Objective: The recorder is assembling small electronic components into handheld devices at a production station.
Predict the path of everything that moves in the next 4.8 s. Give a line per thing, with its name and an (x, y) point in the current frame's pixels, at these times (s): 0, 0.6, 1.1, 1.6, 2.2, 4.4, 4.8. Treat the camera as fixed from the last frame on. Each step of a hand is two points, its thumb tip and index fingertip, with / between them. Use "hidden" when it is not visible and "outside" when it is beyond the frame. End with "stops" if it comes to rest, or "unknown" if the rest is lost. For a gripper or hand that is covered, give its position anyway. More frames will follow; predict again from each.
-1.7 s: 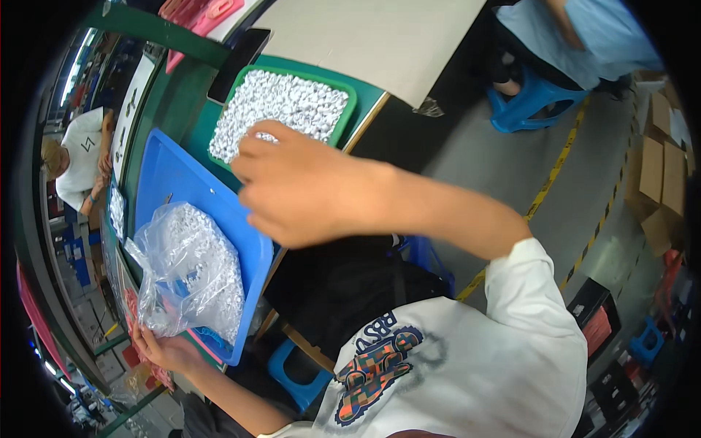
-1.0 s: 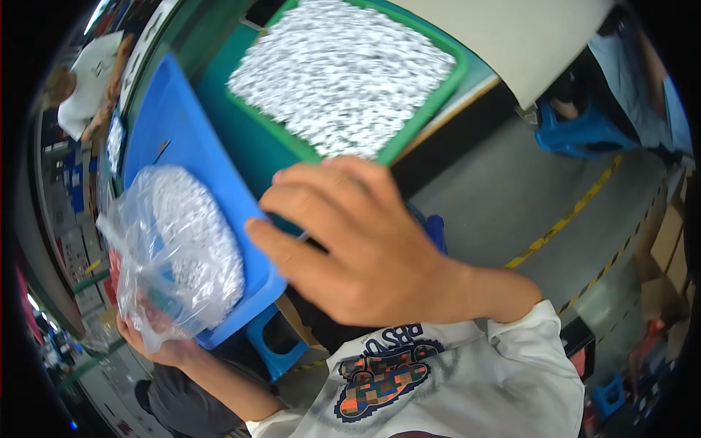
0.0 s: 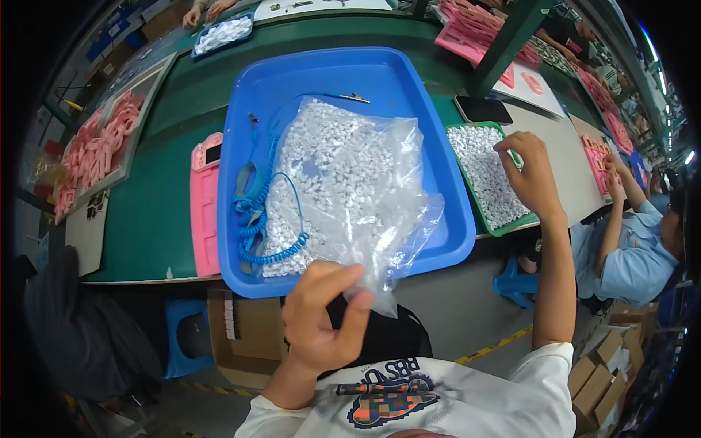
clear plastic bag of white parts: (345, 197) (370, 197) (379, 206) (382, 209) (383, 211) (369, 211) (367, 213)
left hand: (359, 294)/(349, 270) (333, 267)/(318, 234) (350, 259)/(349, 233) (354, 261)/(353, 238) (369, 261)/(371, 242) (307, 254)/(299, 227) (306, 254)/(299, 229)
right hand: (504, 160)/(498, 154) (324, 218)/(319, 184) (283, 186)/(275, 147) (285, 188)/(285, 177) (306, 185)/(315, 174) (489, 158)/(495, 152) (491, 144)/(485, 137)

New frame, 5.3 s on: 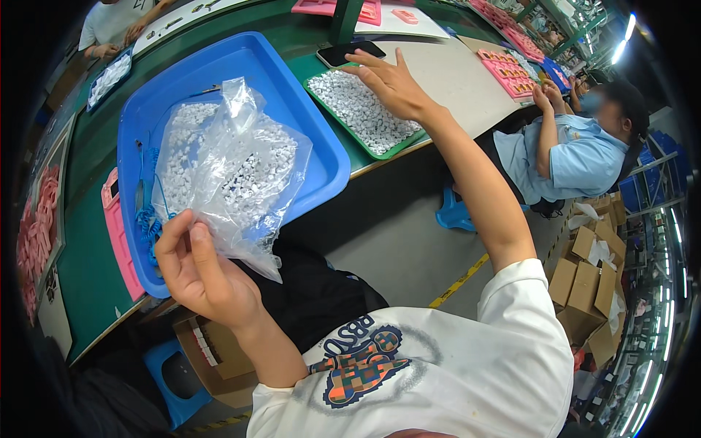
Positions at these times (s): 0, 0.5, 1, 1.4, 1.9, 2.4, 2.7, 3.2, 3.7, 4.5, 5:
clear plastic bag of white parts: (230, 173) (225, 175) (170, 199) (153, 215) (143, 216) (221, 168) (225, 165) (233, 174) (235, 167) stops
left hand: (193, 230)/(179, 211) (197, 231)/(184, 214) (264, 219)/(255, 198) (303, 218)/(270, 178) (291, 223)/(260, 184) (285, 227)/(265, 202) (271, 232)/(261, 207) (244, 246)/(243, 227) (254, 240)/(258, 223) (253, 245)/(254, 227) (272, 241)/(266, 224)
right hand: (362, 76)/(349, 69) (377, 74)/(345, 61) (239, 181)/(233, 141) (216, 223)/(200, 158) (198, 195)/(184, 173) (189, 152)/(206, 143) (186, 153)/(212, 146) (245, 181)/(263, 177) (336, 50)/(346, 72) (374, 30)/(378, 56) (393, 40)/(398, 68)

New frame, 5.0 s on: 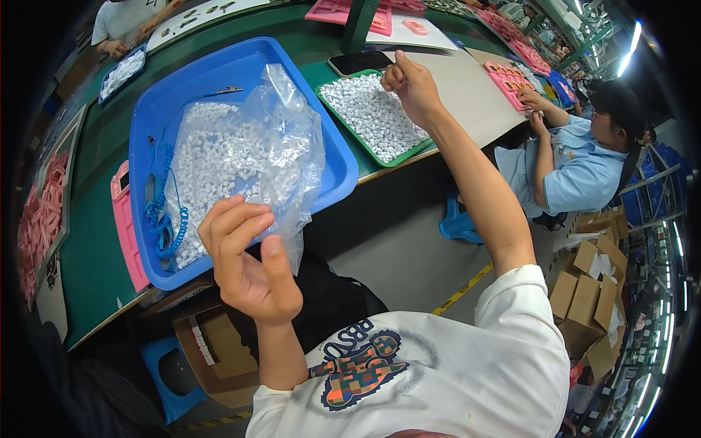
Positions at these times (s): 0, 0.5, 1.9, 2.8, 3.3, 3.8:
large blue plastic tray: (235, 157) (235, 157) (233, 152) (238, 117) (277, 85) hidden
clear plastic bag of white parts: (246, 168) (243, 155) (214, 147) stops
left hand: (278, 238)/(273, 221) (252, 192)/(241, 191) (167, 196)/(164, 199) (88, 264)/(82, 202) unknown
right hand: (398, 52)/(402, 79) (380, 54)/(402, 88) (337, 154)/(336, 140) (411, 134)/(408, 124) (618, 180)/(592, 143) unknown

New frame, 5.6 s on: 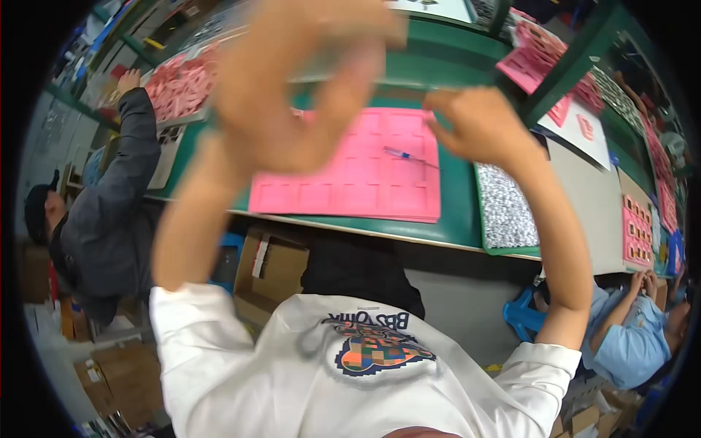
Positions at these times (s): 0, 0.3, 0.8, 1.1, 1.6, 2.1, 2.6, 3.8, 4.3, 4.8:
translucent blue pen-like tool: (405, 155) (394, 153) (380, 160) (381, 182) stops
left hand: (362, 61)/(391, 40) (274, 227)/(271, 216) (235, 191)/(232, 180) (265, 402)/(398, 405) outside outside outside outside outside outside
right hand: (440, 110)/(442, 97) (404, 156)/(410, 150) (392, 172)/(393, 166) (393, 190)/(392, 181) (390, 185)/(394, 180) (389, 184)/(394, 179) (380, 180)/(385, 173) (383, 181)/(388, 172) stops

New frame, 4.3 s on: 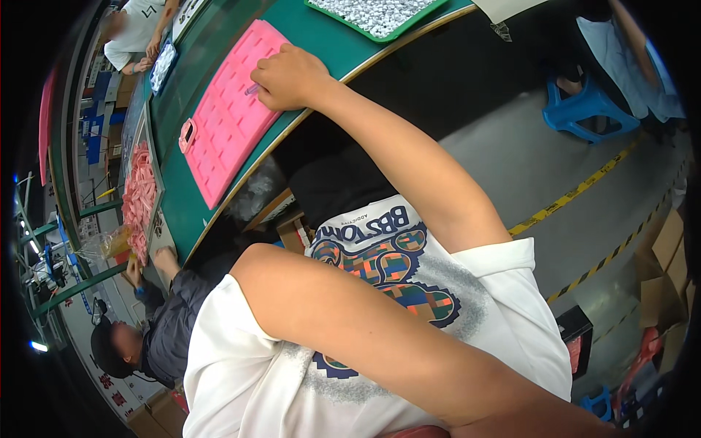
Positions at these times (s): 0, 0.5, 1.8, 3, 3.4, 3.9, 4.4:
translucent blue pen-like tool: (254, 90) (255, 89) (262, 84) outside (280, 6) (246, 90) (249, 92)
left hand: outside outside/(588, 434) (351, 416)/outside (193, 213)/(243, 361) (202, 202)/(268, 307) (199, 226)/(209, 200) (195, 188)/(189, 185)
right hand: (262, 88)/(266, 77) (262, 89)/(265, 77) (268, 86)/(267, 78) outside (278, 22)/(280, 19) (250, 88)/(246, 86) (256, 86)/(247, 90)

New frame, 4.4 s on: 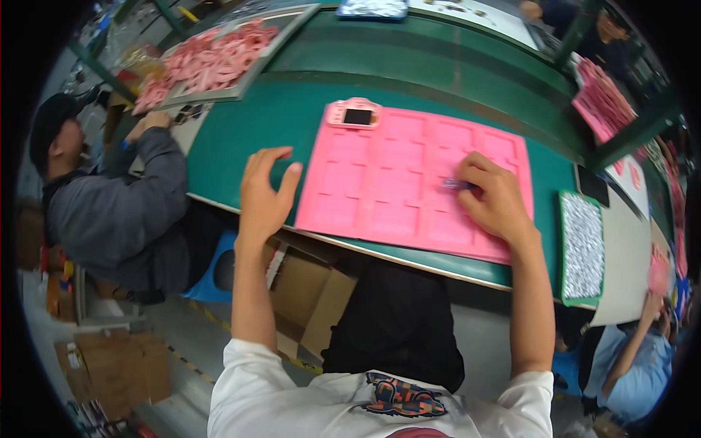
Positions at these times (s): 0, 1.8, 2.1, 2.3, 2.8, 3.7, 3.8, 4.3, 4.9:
translucent blue pen-like tool: (459, 185) (459, 179) (455, 180) (455, 183) (454, 185) (453, 182) (453, 181) (450, 177) (464, 241)
pink handheld device shell: hidden hidden hidden hidden hidden (223, 119) (232, 120) (233, 122) (433, 226)
left hand: (293, 170)/(290, 155) (303, 164)/(296, 154) (303, 164)/(296, 154) (303, 164)/(296, 155) (314, 172)/(312, 161) (233, 124)/(213, 121) (246, 126)/(226, 117) (249, 123)/(227, 111) (418, 231)/(446, 210)
right hand: (470, 194)/(460, 182) (467, 190)/(464, 181) (466, 191)/(462, 182) (466, 192)/(461, 183) (465, 193)/(461, 182) (459, 189)/(456, 178) (464, 189)/(461, 179) (462, 184)/(458, 175) (455, 228)/(455, 224)

